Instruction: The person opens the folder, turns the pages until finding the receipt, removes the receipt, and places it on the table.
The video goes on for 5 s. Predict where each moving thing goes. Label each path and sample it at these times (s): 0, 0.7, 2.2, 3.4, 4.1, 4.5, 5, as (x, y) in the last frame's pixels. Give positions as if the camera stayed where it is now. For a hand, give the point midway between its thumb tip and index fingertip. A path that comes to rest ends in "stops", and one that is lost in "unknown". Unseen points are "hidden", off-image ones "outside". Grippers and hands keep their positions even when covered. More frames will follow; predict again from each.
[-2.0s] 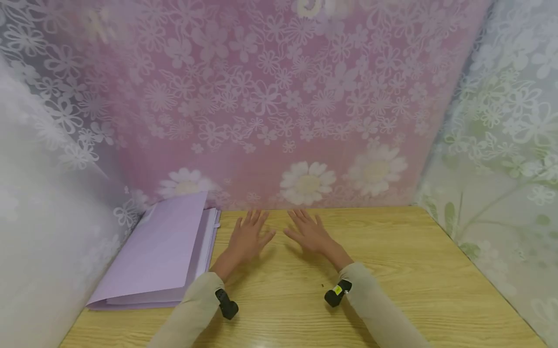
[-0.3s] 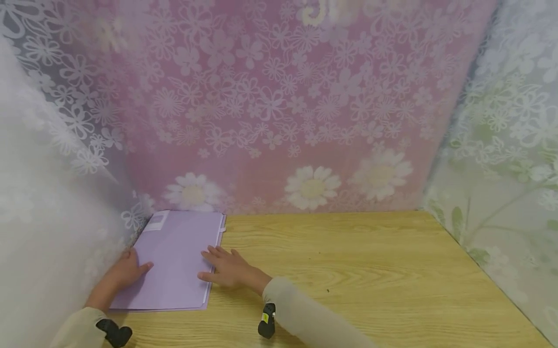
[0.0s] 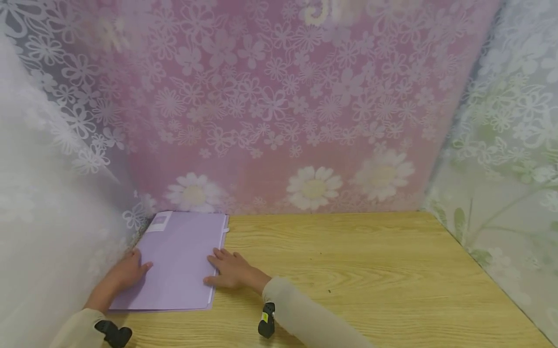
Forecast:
purple folder: (178, 261) (219, 258) (288, 257) (289, 255) (289, 250) (291, 249) (281, 255)
right hand: (213, 266) (258, 266) (333, 265) (335, 268) (333, 269) (342, 272) (349, 274)

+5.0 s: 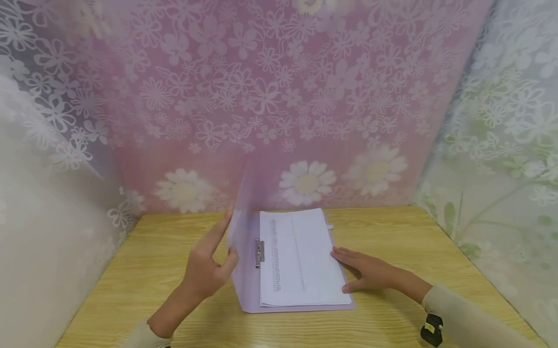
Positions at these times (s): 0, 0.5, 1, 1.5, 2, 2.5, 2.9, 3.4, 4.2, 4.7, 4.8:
purple folder: (275, 253) (255, 254) (250, 261) (251, 261) (248, 257) stops
white printed page: (300, 257) (300, 257) (300, 257) (300, 257) (300, 257) (300, 257) (300, 257) (294, 251) (285, 246) (278, 237) (277, 236)
left hand: (237, 229) (178, 238) (185, 268) (199, 259) (211, 249) (256, 244) (277, 251) (280, 259) stops

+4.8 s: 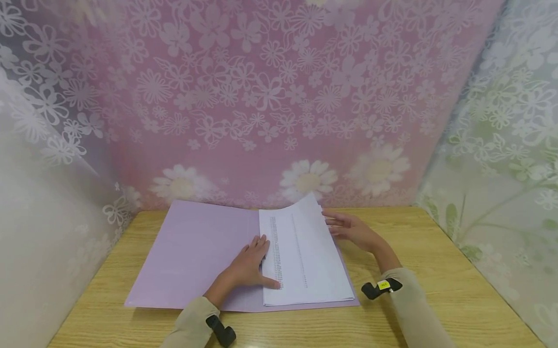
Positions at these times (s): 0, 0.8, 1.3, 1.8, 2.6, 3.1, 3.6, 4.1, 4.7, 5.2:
white printed page: (301, 251) (299, 252) (293, 249) (277, 249) (266, 252) (259, 252) stops
right hand: (331, 220) (318, 234) (303, 237) (287, 244) (277, 250) (276, 256) (276, 265) stops

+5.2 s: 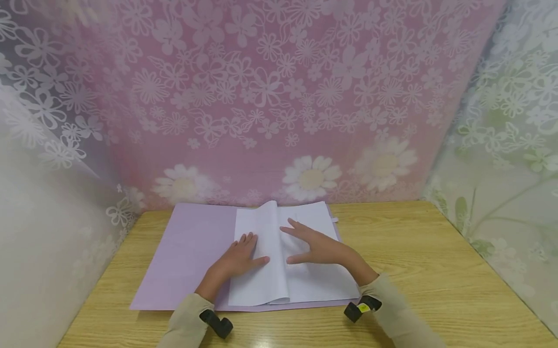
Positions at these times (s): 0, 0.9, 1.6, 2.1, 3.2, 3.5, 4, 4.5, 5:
white printed page: (310, 251) (310, 251) (309, 252) (309, 251) (305, 251) (295, 248) (268, 244) (246, 246) (241, 249)

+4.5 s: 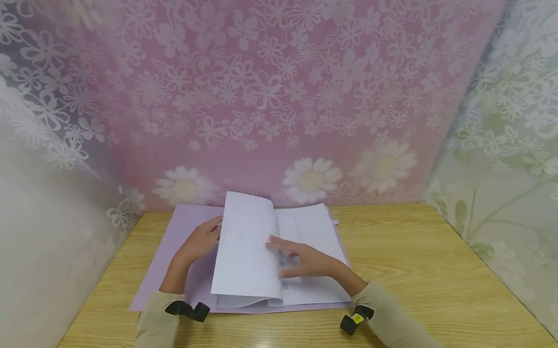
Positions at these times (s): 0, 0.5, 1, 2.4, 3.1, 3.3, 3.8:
left hand: (231, 219) (228, 216) (253, 244) unknown

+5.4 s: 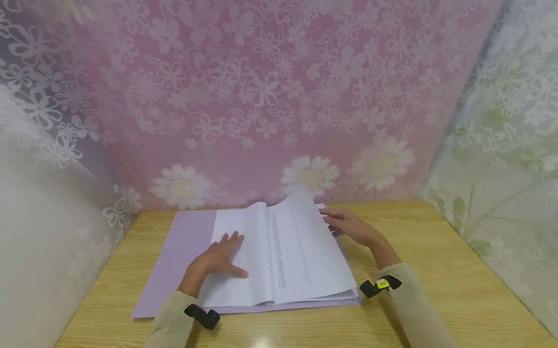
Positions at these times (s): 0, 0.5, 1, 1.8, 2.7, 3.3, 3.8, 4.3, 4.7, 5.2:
white printed page: (305, 247) (291, 249) (272, 248) (249, 245) (240, 252) stops
right hand: (324, 216) (306, 234) (291, 247) (281, 250) (271, 260) (267, 262) (283, 235) (324, 212) (329, 215) (328, 214)

